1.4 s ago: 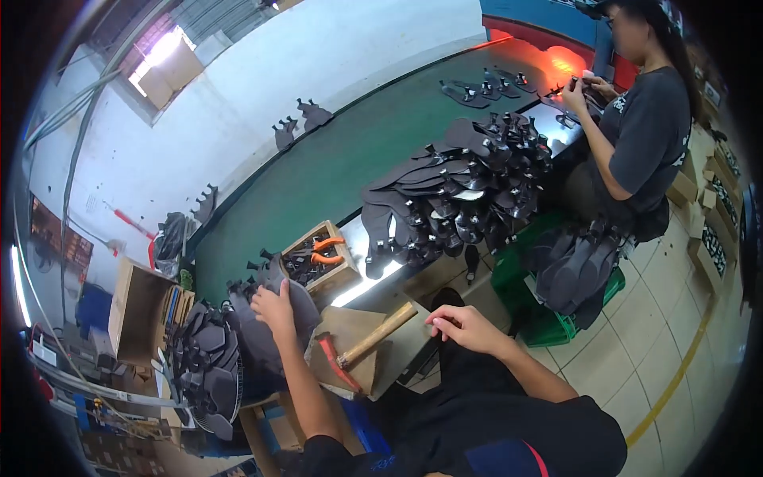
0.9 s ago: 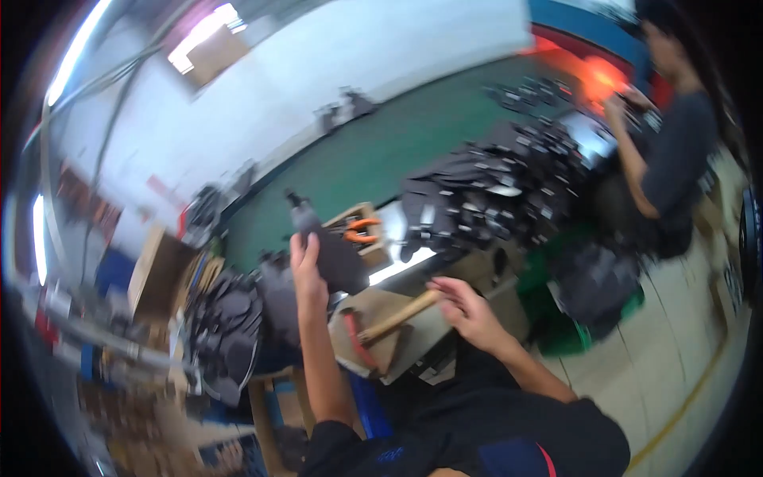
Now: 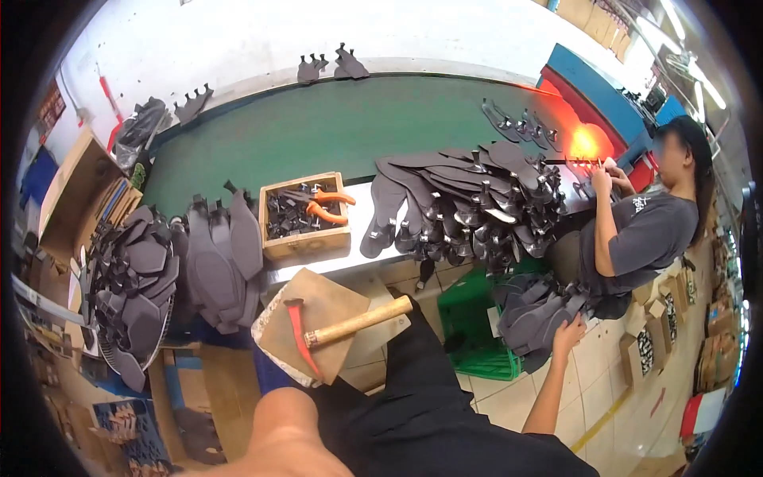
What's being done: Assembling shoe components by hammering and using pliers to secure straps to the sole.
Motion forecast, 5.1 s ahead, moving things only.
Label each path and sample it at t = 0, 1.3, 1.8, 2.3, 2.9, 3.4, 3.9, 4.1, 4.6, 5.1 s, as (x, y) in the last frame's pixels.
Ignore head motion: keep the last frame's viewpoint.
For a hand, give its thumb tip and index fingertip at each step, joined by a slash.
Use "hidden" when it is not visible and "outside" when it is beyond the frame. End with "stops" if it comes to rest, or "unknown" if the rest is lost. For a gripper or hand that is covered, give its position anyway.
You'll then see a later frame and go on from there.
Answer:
red-headed hammer with wooden handle: (334, 332) (334, 332) (334, 332) (359, 320) (465, 317) (484, 314) (462, 259) (451, 294) (459, 337) (501, 338)
dark gray heeled shoe sole: (551, 322) (543, 203) (397, 311) (314, 379) (326, 352) (326, 352) (326, 352) (326, 352) (326, 352) (308, 313)
small black heel tip: hidden hidden hidden hidden hidden hidden (360, 309) (376, 347) (414, 382) (455, 373)
left hand: (284, 400)/(255, 345) (141, 414)/(38, 230) (330, 435)/(218, 318) (322, 362)/(291, 331) (288, 227)/(285, 216) (280, 208)/(283, 196) (355, 327)/(340, 290) (368, 369)/(358, 348) (341, 393)/(324, 368) (272, 272)/(249, 256)
right hand: (570, 320)/(585, 312) (582, 163)/(586, 148) (428, 274)/(391, 268) (392, 320)/(372, 293) (451, 341)/(447, 340) (459, 330)/(452, 317) (426, 310)/(402, 293) (397, 355)/(381, 334) (425, 386)/(417, 378) (469, 379)/(463, 367)

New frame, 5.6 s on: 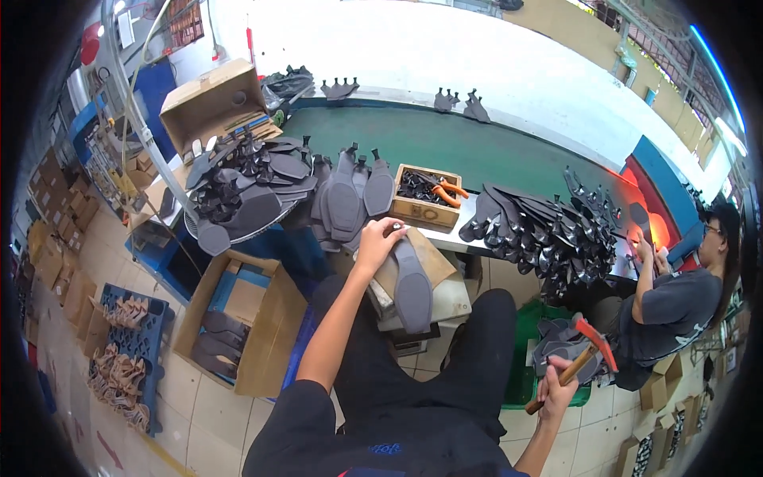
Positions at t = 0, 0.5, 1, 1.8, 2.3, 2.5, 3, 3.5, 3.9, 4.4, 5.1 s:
red-headed hammer with wooden handle: (583, 358) (456, 217) (426, 226) (448, 237) (477, 243) (439, 236) (464, 214) (419, 272) stops
dark gray heeled shoe sole: (411, 284) (416, 291) (417, 290) (417, 295) (418, 293) (417, 295) (425, 296) (441, 321) (453, 320) (464, 306) (436, 333)
small black heel tip: (468, 287) (435, 237) (412, 244) (412, 241) (412, 241) (409, 245) (422, 260) (444, 288) (458, 300) (459, 301) (429, 297)
left hand: (406, 232)/(400, 224) (417, 244)/(412, 235) (413, 257)/(409, 243) (414, 250)/(412, 239) (416, 266)/(382, 213) (413, 266)/(382, 214) (419, 275)/(418, 268) (444, 301)/(453, 315) (460, 313)/(476, 332) (457, 316)/(469, 334) (432, 304)/(443, 325)
right hand: (551, 365)/(552, 361) (443, 246)/(441, 237) (421, 240)/(418, 231) (451, 260)/(451, 244) (455, 262)/(457, 244) (448, 258)/(449, 242) (464, 236)/(465, 218) (456, 269)/(424, 285) (476, 278)/(442, 306) (466, 282)/(432, 304) (498, 255)/(493, 272)

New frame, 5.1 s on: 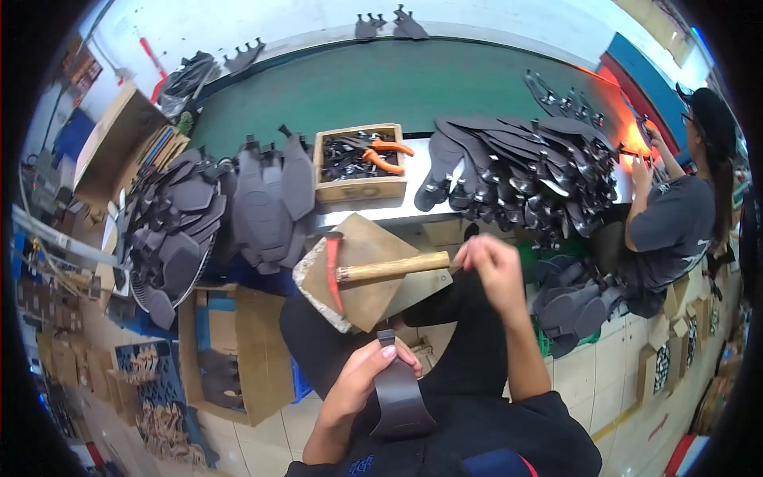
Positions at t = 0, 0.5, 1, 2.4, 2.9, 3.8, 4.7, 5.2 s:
orange-handled pliers: (374, 150) (373, 154) (416, 186) (439, 326) (439, 332) (440, 334) (369, 159) (369, 159)
dark gray heeled shoe sole: (399, 394) (372, 420) (345, 398) (359, 382) (357, 388) (359, 385) (321, 408) (360, 419)
small black heel tip: (386, 336) (377, 333) (380, 333) (393, 341) (390, 347) (388, 345) (368, 332) (421, 311)
left hand: (390, 348)/(411, 363) (380, 345)/(405, 355) (381, 345)/(406, 359) (390, 353)/(413, 365) (384, 361)/(408, 374) (382, 356)/(408, 376) (371, 341)/(400, 356) (393, 335)/(428, 327)
right hand: (469, 242)/(466, 261) (372, 160)/(384, 151) (436, 172)/(421, 195) (459, 354)/(455, 326) (452, 368)/(454, 331) (450, 366)/(448, 337) (377, 264)/(374, 252) (425, 305)/(409, 307)

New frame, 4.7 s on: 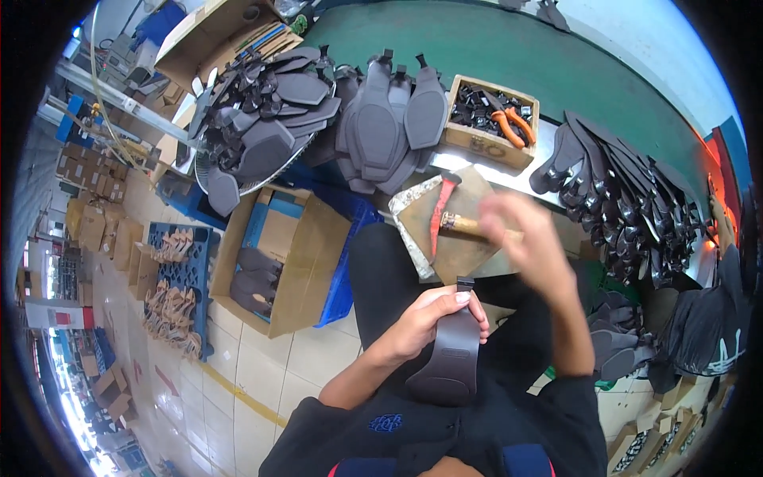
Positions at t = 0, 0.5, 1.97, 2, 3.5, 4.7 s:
red-headed hammer with wooden handle: (463, 224) (463, 224) (463, 224) (463, 224) (562, 282) (549, 191)
dark gray heeled shoe sole: (453, 352) (468, 352) (311, 90) stops
small black heel tip: (465, 283) (516, 283) hidden hidden hidden hidden
dark gray heeled shoe sole: hidden hidden (673, 174) (649, 184) (455, 249) (460, 245)
left hand: (466, 293)/(483, 319) (484, 295)/(511, 302) (543, 199)/(558, 119) (549, 210)/(572, 132) (483, 117)/(477, 109) (459, 180)/(445, 168)
right hand: (495, 220)/(493, 208) (524, 279)/(504, 274) (665, 179)/(654, 176) (665, 191)/(649, 186) (561, 289)/(553, 306) (509, 207)/(509, 197)

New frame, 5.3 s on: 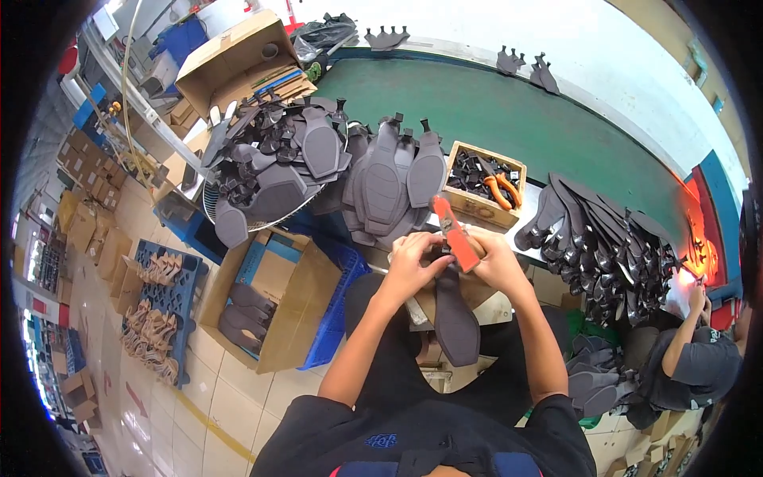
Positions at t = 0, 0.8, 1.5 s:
red-headed hammer with wooden handle: (461, 238) (482, 215) (474, 259)
left hand: (448, 258)/(440, 241) (449, 254)/(448, 243) (454, 276)/(417, 206)
right hand: (458, 254)/(458, 239) (479, 247)/(477, 232) (485, 289)/(491, 268)

